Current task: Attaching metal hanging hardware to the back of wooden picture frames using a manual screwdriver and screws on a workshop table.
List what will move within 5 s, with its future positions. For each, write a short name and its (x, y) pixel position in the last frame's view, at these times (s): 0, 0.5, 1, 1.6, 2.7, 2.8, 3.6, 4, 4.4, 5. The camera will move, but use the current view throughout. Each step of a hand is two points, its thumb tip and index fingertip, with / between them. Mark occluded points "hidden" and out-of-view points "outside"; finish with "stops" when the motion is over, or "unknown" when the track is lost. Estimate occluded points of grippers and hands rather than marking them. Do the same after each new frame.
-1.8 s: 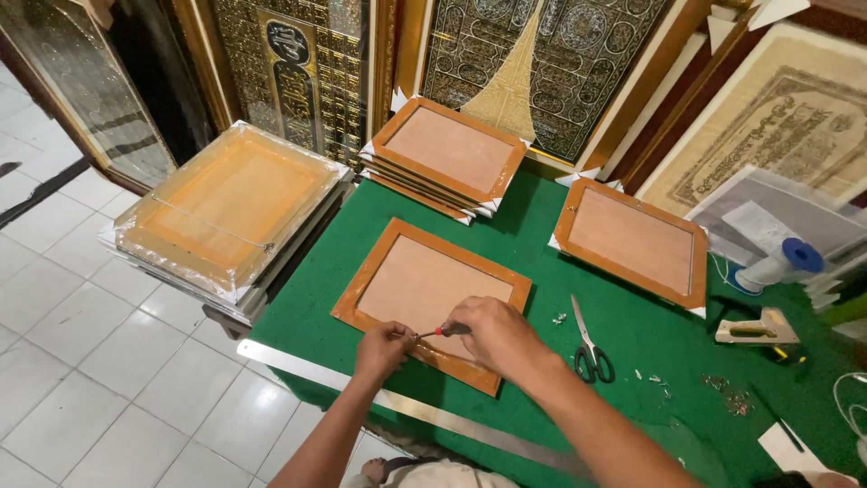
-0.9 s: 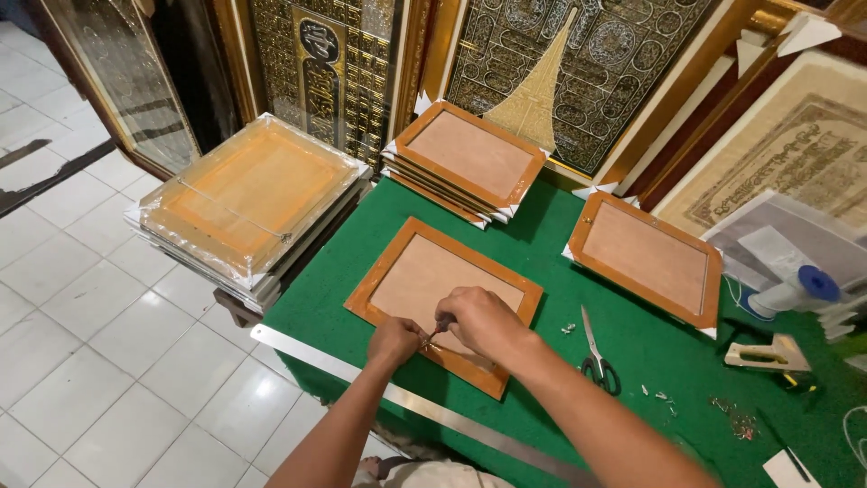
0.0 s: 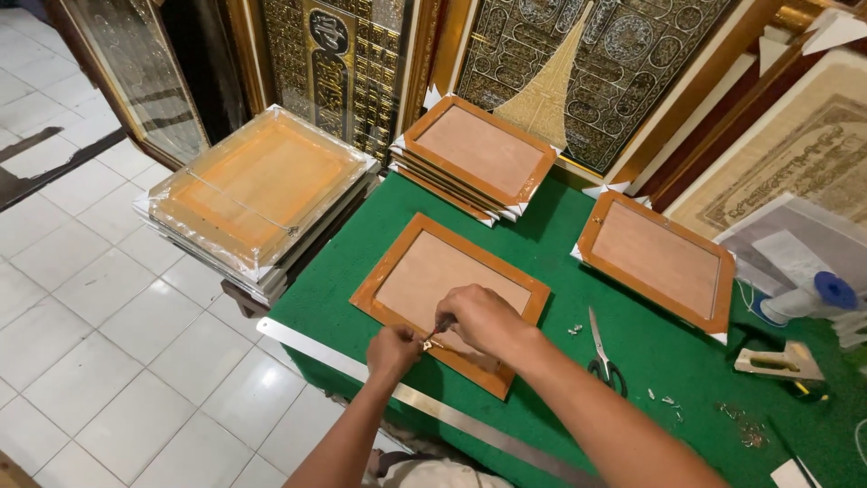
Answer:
small metal hanger: (425, 344) (426, 336) (424, 330) (425, 330) (425, 330) (425, 331) (424, 329) (426, 326) (426, 325) (426, 333)
left hand: (419, 343)/(422, 343) (415, 329)/(418, 330) (421, 325)/(419, 327) stops
right hand: (453, 325)/(444, 328) (461, 321)/(452, 320) (462, 318)/(449, 315) (461, 321)/(450, 320) (462, 318)/(452, 313) (461, 317)/(452, 313) (462, 314)/(454, 308) (464, 314)/(453, 308) (461, 314)/(451, 308) (451, 318)/(448, 313)

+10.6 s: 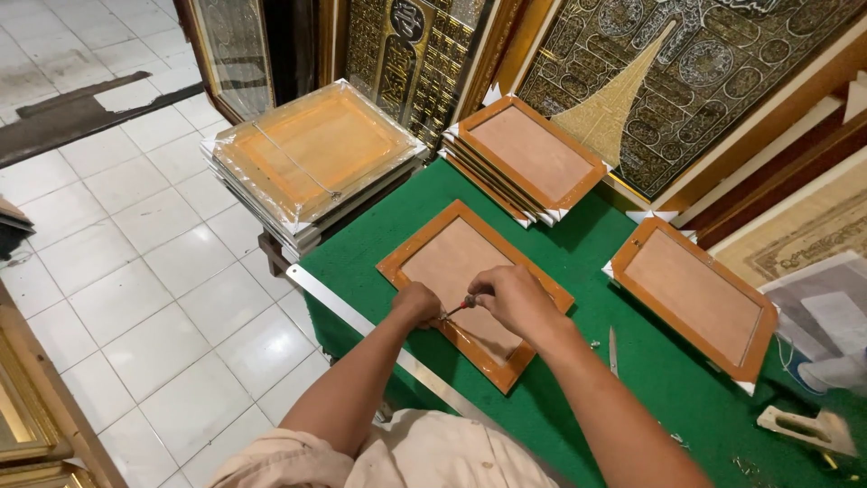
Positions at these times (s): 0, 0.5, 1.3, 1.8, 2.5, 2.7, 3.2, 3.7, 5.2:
right hand: (480, 302)/(469, 298) (480, 303)/(470, 298) (483, 298)/(473, 292) (479, 300)/(468, 296) (474, 303)/(464, 302) (473, 299)/(464, 298) (458, 281)/(489, 286) (467, 299)/(466, 303) (479, 306)/(468, 313)

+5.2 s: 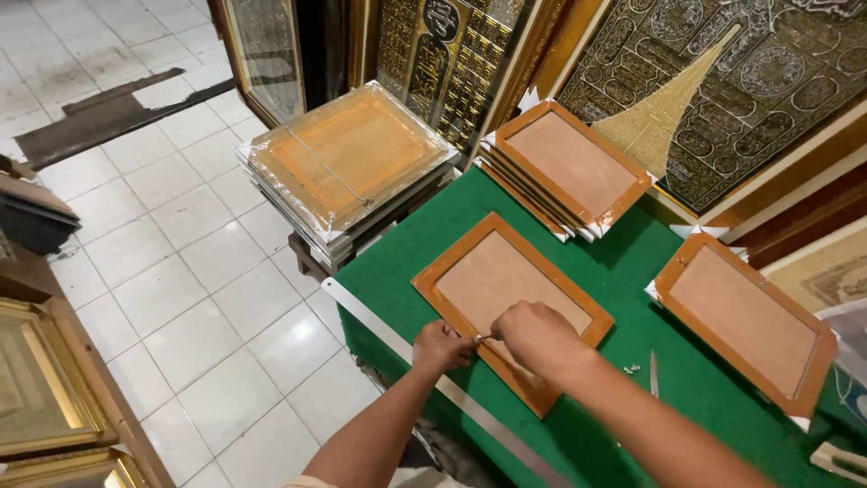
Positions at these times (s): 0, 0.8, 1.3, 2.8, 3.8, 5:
screwdriver with red and dark handle: (492, 335) (487, 330) (491, 324) (482, 329) (468, 333) (486, 326)
right hand: (521, 337)/(508, 343) (505, 333)/(492, 334) (502, 332)/(491, 305) (496, 332)/(482, 310) (484, 333)/(484, 342) (500, 334)/(493, 303)

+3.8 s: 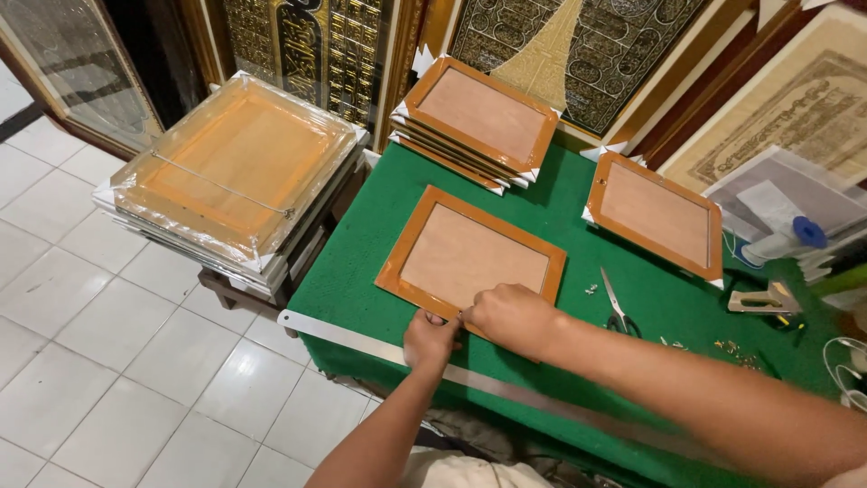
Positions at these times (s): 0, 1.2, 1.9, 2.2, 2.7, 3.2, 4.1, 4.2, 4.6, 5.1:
screwdriver with red and dark handle: (465, 317) (477, 304) (481, 303) (466, 313) (469, 310) (469, 308) (474, 305) (471, 309) (476, 306) (543, 290)
right hand: (481, 312)/(482, 320) (495, 306)/(476, 279) (499, 315)/(476, 273) (493, 311)/(495, 320) (503, 307)/(483, 304) (477, 302)/(491, 306) (489, 308)/(475, 287) (484, 310)/(488, 305) (490, 299)/(497, 315) (538, 312)/(532, 300)

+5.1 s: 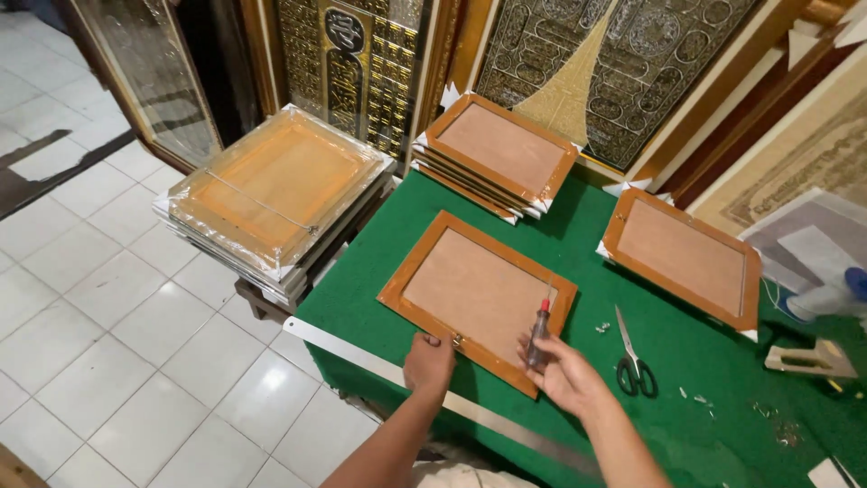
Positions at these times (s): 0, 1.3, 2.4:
orange wooden picture frame: (477, 301) (501, 310) (499, 297)
screwdriver with red and dark handle: (542, 320) (580, 284) (573, 391)
small metal hanger: (458, 339) (440, 318) (450, 264)
left hand: (443, 336)/(438, 351) (449, 328)/(434, 320) (407, 283)/(404, 253)
right hand: (534, 342)/(531, 330) (562, 299)/(558, 295) (570, 406)/(586, 388)

